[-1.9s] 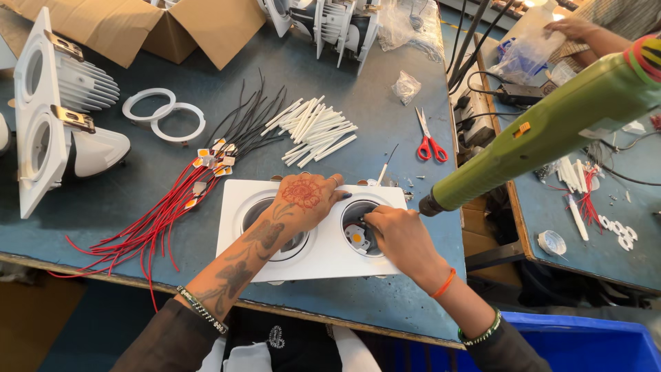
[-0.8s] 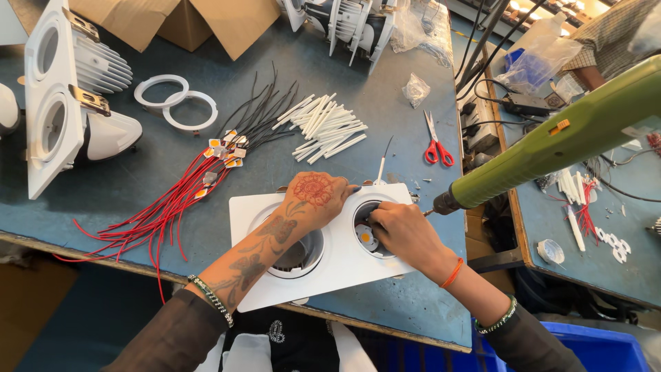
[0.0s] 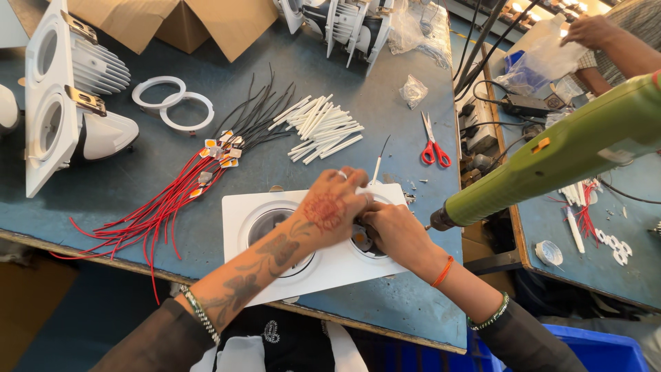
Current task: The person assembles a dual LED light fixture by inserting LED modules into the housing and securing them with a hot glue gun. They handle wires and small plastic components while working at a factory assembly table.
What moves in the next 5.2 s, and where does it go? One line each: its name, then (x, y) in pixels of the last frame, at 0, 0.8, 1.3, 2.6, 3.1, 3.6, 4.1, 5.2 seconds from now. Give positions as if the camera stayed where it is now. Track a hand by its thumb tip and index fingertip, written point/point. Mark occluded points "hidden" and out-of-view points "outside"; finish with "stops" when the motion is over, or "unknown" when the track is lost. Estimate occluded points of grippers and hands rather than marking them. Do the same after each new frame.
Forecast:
left hand: (352, 216)/(368, 206) (353, 235)/(339, 238) (356, 234)/(341, 234) (356, 233)/(341, 232) (357, 233)/(342, 233) (358, 233)/(361, 222) (359, 231)/(370, 221) (357, 233)/(367, 224)
right hand: (372, 229)/(364, 224) (378, 228)/(372, 223) (379, 221)/(378, 222) (373, 221)/(376, 224) (374, 218)/(375, 171) (370, 221)/(369, 172) stops

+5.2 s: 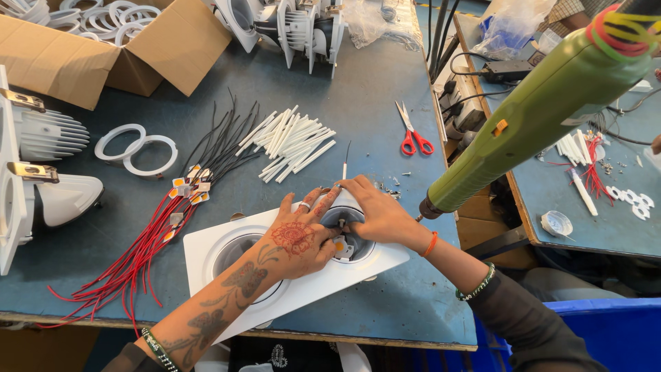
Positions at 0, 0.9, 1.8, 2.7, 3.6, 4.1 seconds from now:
left hand: (333, 245)/(345, 232) (332, 248)/(330, 245) (332, 246)/(325, 246) (336, 248)/(318, 244) (338, 246)/(320, 243) (336, 246)/(327, 245)
right hand: (347, 227)/(338, 183) (350, 232)/(350, 232) (348, 232)/(345, 231) (353, 230)/(352, 231) (353, 232)/(352, 230) (348, 234)/(342, 234)

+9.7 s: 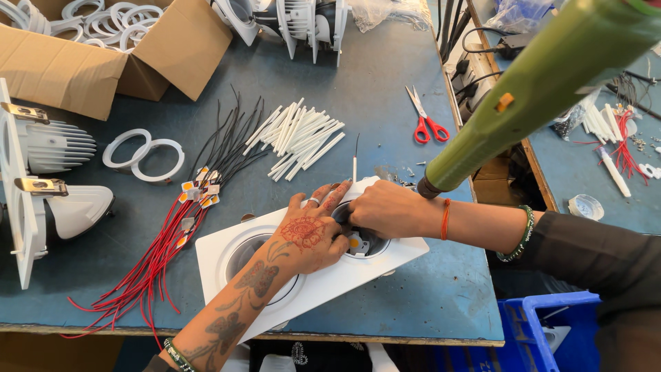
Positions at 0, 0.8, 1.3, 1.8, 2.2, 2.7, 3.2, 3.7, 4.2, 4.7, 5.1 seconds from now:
green electric screwdriver: (532, 96) (532, 96) (532, 96) (532, 96) (532, 96) (532, 96) (590, 117) (503, 126) (461, 158) (400, 164) (394, 166)
left hand: (343, 241)/(338, 243) (343, 242)/(338, 242) (342, 241)/(336, 245) (343, 240)/(338, 243) (344, 239)/(340, 243) (343, 242)/(346, 236) (342, 240)/(349, 228) (342, 240)/(348, 228) (341, 242)/(349, 215) (342, 243)/(349, 202) (344, 243)/(348, 201)
right hand: (368, 228)/(367, 225) (368, 229)/(365, 227) (368, 227)/(366, 227) (366, 230)/(368, 225) (365, 229)/(369, 226) (423, 241)/(426, 240) (532, 205)/(497, 138) (523, 174)/(448, 131) (461, 193)/(422, 145) (398, 191)/(372, 158) (391, 191)/(372, 157)

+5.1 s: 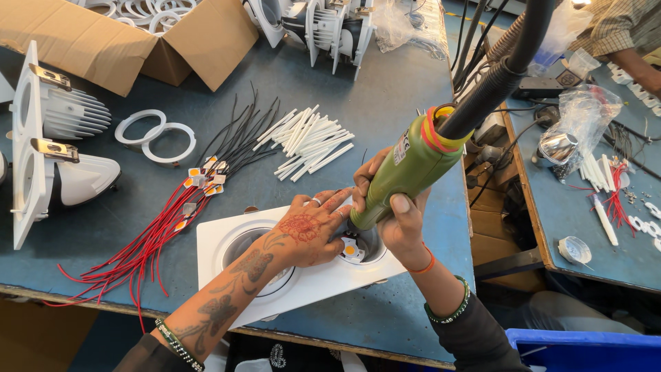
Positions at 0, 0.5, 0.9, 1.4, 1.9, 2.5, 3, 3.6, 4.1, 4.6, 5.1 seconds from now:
white dual-socket light fixture housing: (304, 251) (305, 251) (307, 254) (306, 255) (304, 255) (308, 254) (301, 256) (291, 265) (296, 263) stops
green electric screwdriver: (403, 174) (394, 176) (473, 157) (525, 139) stops
wired LED chip in white holder: (350, 250) (351, 250) (353, 253) (353, 253) (352, 255) (359, 250) (351, 254) (341, 271) stops
left hand: (341, 247)/(350, 207) (341, 246)/(350, 209) (340, 251)/(355, 218) (343, 250)/(351, 214) (341, 251)/(350, 215) (344, 247)/(339, 233) (344, 255)/(349, 237) (340, 255)/(347, 227) (350, 320)/(354, 299) (346, 320)/(353, 298) (343, 318)/(352, 295)
right hand: (397, 198)/(382, 165) (386, 202)/(370, 173) (471, 191)/(433, 152) (368, 239)/(370, 238) (369, 242)/(373, 241) (370, 233)/(371, 233) (364, 237)/(354, 201) (362, 265)/(350, 203) (363, 263)/(347, 205) (360, 264)/(339, 209) (363, 262)/(366, 263)

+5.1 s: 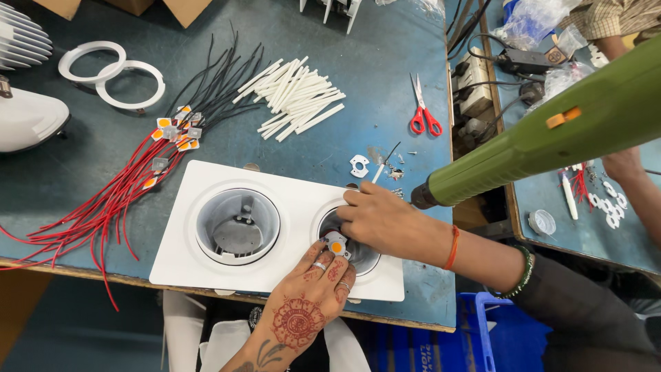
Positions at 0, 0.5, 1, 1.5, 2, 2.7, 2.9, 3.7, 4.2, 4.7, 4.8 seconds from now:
left hand: (334, 290)/(344, 267) (330, 284)/(344, 260) (332, 281)/(347, 258) (334, 281)/(347, 259) (333, 281)/(347, 257) (329, 281)/(340, 261) (331, 281)/(342, 261) (331, 282)/(344, 262) (336, 272)/(347, 256) stops

